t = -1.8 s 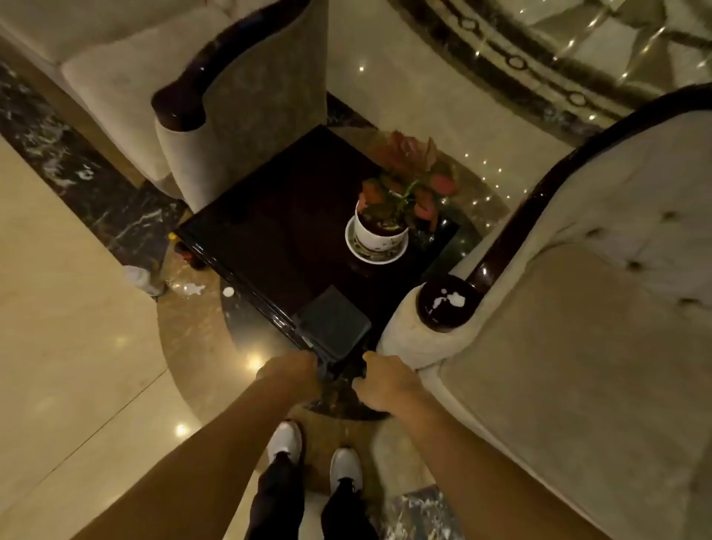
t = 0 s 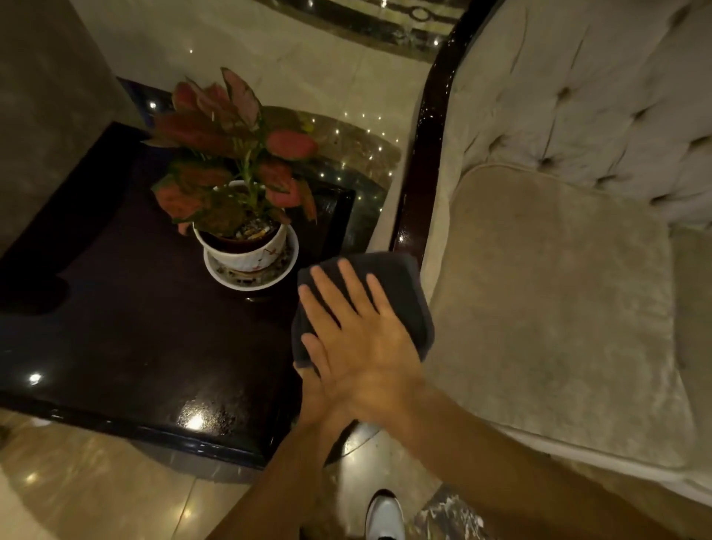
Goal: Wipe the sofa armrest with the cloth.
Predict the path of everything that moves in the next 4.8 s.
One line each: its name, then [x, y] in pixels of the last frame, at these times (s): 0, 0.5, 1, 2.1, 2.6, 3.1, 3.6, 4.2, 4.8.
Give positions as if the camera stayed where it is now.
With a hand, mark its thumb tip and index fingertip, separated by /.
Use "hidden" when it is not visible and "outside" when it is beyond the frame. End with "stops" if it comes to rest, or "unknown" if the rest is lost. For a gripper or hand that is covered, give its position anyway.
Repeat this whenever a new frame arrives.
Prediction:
dark gray cloth: [363, 306] [368, 296] [375, 287] [444, 87] outside outside outside outside outside
right hand: [310, 325]/[306, 280] [322, 311]/[317, 267] [337, 306]/[332, 265] [426, 63]/[413, 80] outside outside outside outside outside

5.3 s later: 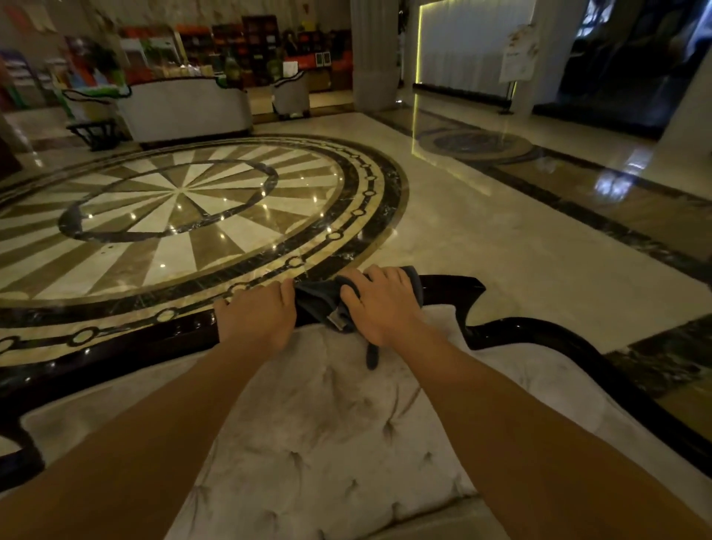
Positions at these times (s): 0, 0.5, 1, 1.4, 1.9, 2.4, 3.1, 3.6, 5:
dark gray cloth: [354, 299] [460, 292] [459, 306] [515, 327] [574, 346] outside outside outside outside
left hand: [285, 281]/[284, 300] [430, 270]/[414, 279] [479, 271]/[462, 274] [490, 319]/[476, 316] [548, 323]/[532, 314] [709, 462]/[697, 448] outside outside outside
right hand: [347, 283]/[346, 274] [466, 276]/[453, 279] [462, 299]/[449, 306] [500, 319]/[495, 316] [579, 340]/[578, 335] outside outside outside outside

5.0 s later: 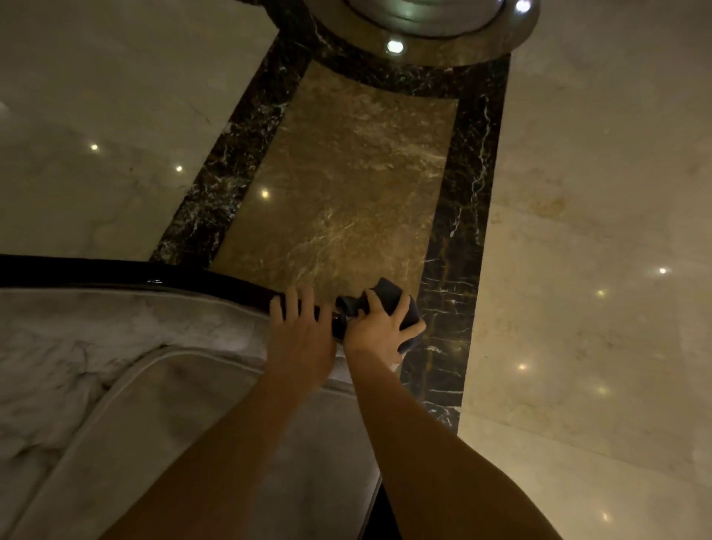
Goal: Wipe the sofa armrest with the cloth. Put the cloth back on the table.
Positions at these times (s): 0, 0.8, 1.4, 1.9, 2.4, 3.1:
dark gray cloth: [382, 315] outside hidden hidden hidden outside
left hand: [327, 337]/[318, 314] outside unknown
right hand: [366, 314]/[360, 288] outside unknown

